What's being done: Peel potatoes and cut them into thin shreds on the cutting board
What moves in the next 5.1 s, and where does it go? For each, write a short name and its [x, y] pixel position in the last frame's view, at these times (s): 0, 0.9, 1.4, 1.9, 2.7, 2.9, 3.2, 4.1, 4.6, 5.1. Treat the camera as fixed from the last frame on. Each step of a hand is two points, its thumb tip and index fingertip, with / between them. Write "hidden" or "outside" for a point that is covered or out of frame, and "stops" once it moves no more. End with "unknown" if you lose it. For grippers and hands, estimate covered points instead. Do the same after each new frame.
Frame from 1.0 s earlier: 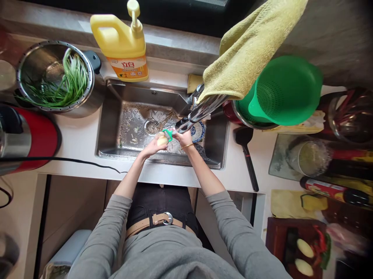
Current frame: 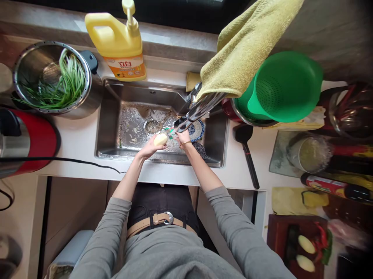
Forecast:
right hand: [172, 127]/[176, 127] [168, 130]/[171, 126] [173, 132]/[178, 132] [167, 136]/[172, 129] [177, 129]/[181, 127] [171, 131]/[174, 129] [171, 131]/[177, 129] [170, 127]/[173, 125] [176, 122]/[179, 120] [175, 126]/[180, 125]

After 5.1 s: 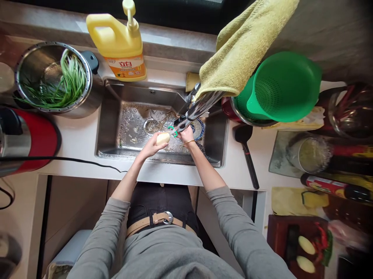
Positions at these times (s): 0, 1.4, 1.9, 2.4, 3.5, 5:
right hand: [175, 126]/[180, 125] [170, 127]/[174, 128] [169, 128]/[171, 128] [175, 126]/[180, 127] [176, 127]/[181, 128] [169, 127]/[173, 128]

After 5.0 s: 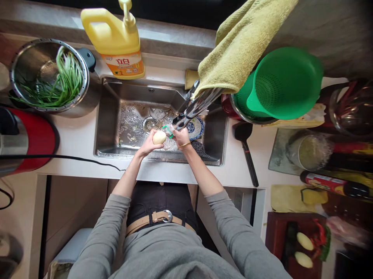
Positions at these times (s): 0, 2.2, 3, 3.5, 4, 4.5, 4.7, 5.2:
peeled potato: [159, 137] [154, 137] [249, 177] [326, 258] [312, 252] [301, 237] [303, 249] [312, 260]
green vegetable peeler: [168, 130] [175, 132] [208, 171] hidden hidden hidden hidden hidden
black kitchen knife: [290, 243] [290, 243] [290, 243] [288, 241] outside [298, 248] [299, 252] [298, 262]
peeled potato: [305, 241] [305, 241] [305, 241] [305, 241] [305, 241] [305, 241] [312, 246] [325, 253]
left hand: [165, 146]/[159, 135] [159, 140]/[154, 133] [256, 188]/[252, 174] [341, 270]/[326, 248] [325, 258]/[311, 242] [314, 241]/[298, 227] [317, 252]/[303, 239] [317, 259]/[311, 249]
right hand: [168, 126]/[172, 127] [175, 133]/[175, 133] [259, 202]/[264, 194] [294, 275]/[297, 267] outside [309, 277]/[297, 276] outside/[296, 278] outside

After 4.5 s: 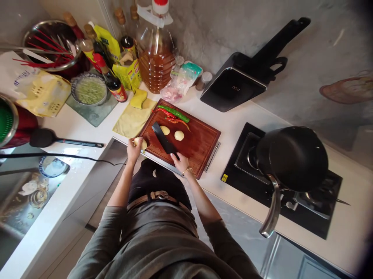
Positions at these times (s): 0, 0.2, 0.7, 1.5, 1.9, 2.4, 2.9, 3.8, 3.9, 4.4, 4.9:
peeled potato: [141, 143] [154, 145] [167, 141] [162, 143] stops
black kitchen knife: [166, 142] [172, 141] [177, 147] [172, 153] [172, 152] [170, 147] [170, 149] [170, 146] [171, 149] [169, 148] [168, 146]
peeled potato: [165, 130] [170, 129] [172, 126] stops
left hand: [141, 138]/[137, 140] [155, 139]/[150, 139] [164, 139]/[161, 136] [164, 143]/[158, 143] stops
right hand: [171, 154]/[173, 160] [178, 154]/[179, 159] [181, 158]/[182, 159] [180, 161]/[181, 165] [181, 159]/[181, 165] [180, 156]/[180, 162] [182, 161]/[183, 166] [179, 155]/[180, 160] [181, 156]/[181, 161] [182, 161]/[182, 166] [179, 157]/[181, 161]

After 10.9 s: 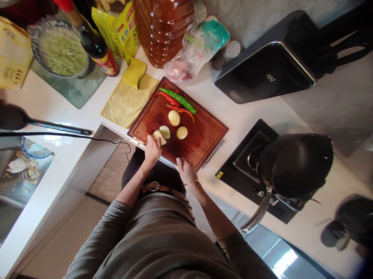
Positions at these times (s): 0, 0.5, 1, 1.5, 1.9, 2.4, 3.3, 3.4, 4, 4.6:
black kitchen knife: [167, 144] [166, 144] [167, 144] [163, 136] [163, 136] [161, 136] [161, 131] [161, 131] [164, 144] [161, 134]
right hand: [177, 158]/[176, 163] [177, 160]/[176, 164] [177, 161]/[176, 165] [171, 152]/[172, 156] [171, 152]/[172, 157] [171, 153]/[172, 158] [172, 149]/[171, 157] [173, 150]/[172, 157] [172, 158]/[173, 163] [171, 150]/[171, 156]

